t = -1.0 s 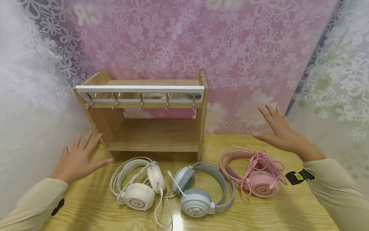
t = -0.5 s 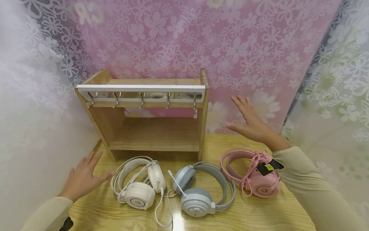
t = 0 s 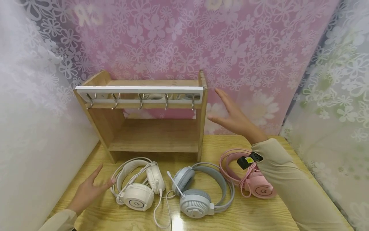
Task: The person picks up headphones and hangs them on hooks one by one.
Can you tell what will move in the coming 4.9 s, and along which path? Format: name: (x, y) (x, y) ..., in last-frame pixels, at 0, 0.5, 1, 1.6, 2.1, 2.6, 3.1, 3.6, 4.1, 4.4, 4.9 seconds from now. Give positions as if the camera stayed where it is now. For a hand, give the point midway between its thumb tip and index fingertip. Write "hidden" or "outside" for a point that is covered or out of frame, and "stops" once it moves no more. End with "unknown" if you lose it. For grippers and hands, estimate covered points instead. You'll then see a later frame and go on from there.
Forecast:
white headphones: (138, 184) (138, 184) (138, 184) (138, 184) (140, 183) (141, 183) (137, 183) (125, 180) (113, 170) (107, 163) (98, 152)
left hand: (112, 171) (113, 177) (118, 178) (119, 178) (120, 180) (119, 178) (116, 179) (100, 177) (85, 165) (78, 158) (68, 145)
right hand: (215, 102) (205, 95) (204, 92) (203, 91) unknown

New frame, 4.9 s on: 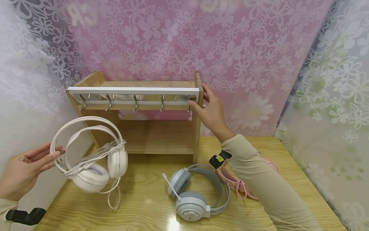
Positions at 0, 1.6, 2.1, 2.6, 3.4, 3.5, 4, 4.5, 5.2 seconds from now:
white headphones: (91, 155) (90, 141) (90, 139) (91, 139) (93, 139) stops
left hand: (59, 148) (63, 129) (65, 128) (67, 128) (72, 125) (72, 125) (71, 126) (69, 122) (67, 105)

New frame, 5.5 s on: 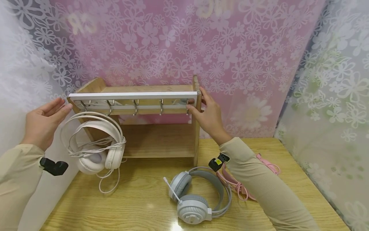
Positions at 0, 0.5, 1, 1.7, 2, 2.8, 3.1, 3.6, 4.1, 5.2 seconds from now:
left hand: (71, 101) (78, 95) stops
right hand: (197, 96) (198, 96) (198, 96) (199, 98) (204, 104) (224, 142) (230, 157) (234, 181) (234, 196) (229, 197)

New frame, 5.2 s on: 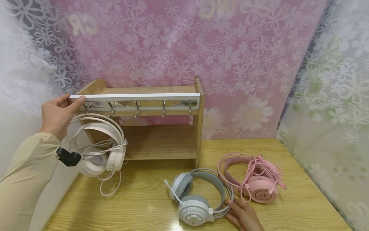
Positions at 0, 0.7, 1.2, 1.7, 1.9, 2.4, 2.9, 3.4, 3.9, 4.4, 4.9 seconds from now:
light blue-gray headphones: (199, 196) (195, 196) (190, 196) (184, 194) (180, 192) (175, 183) (168, 173) (158, 168) (149, 158) (144, 150) (144, 148)
right hand: (232, 199) (225, 201) (221, 195) (215, 188) (211, 186) (202, 174) (196, 160) (186, 153) (177, 142) (171, 133) (169, 132)

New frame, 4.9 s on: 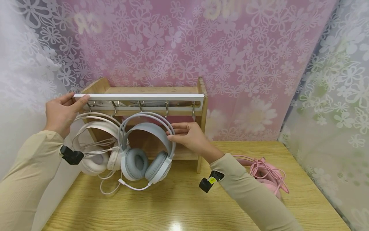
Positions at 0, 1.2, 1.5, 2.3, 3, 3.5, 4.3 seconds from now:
right hand: (172, 132) (175, 129) (176, 128) (178, 130) (195, 135) (222, 141) (268, 146)

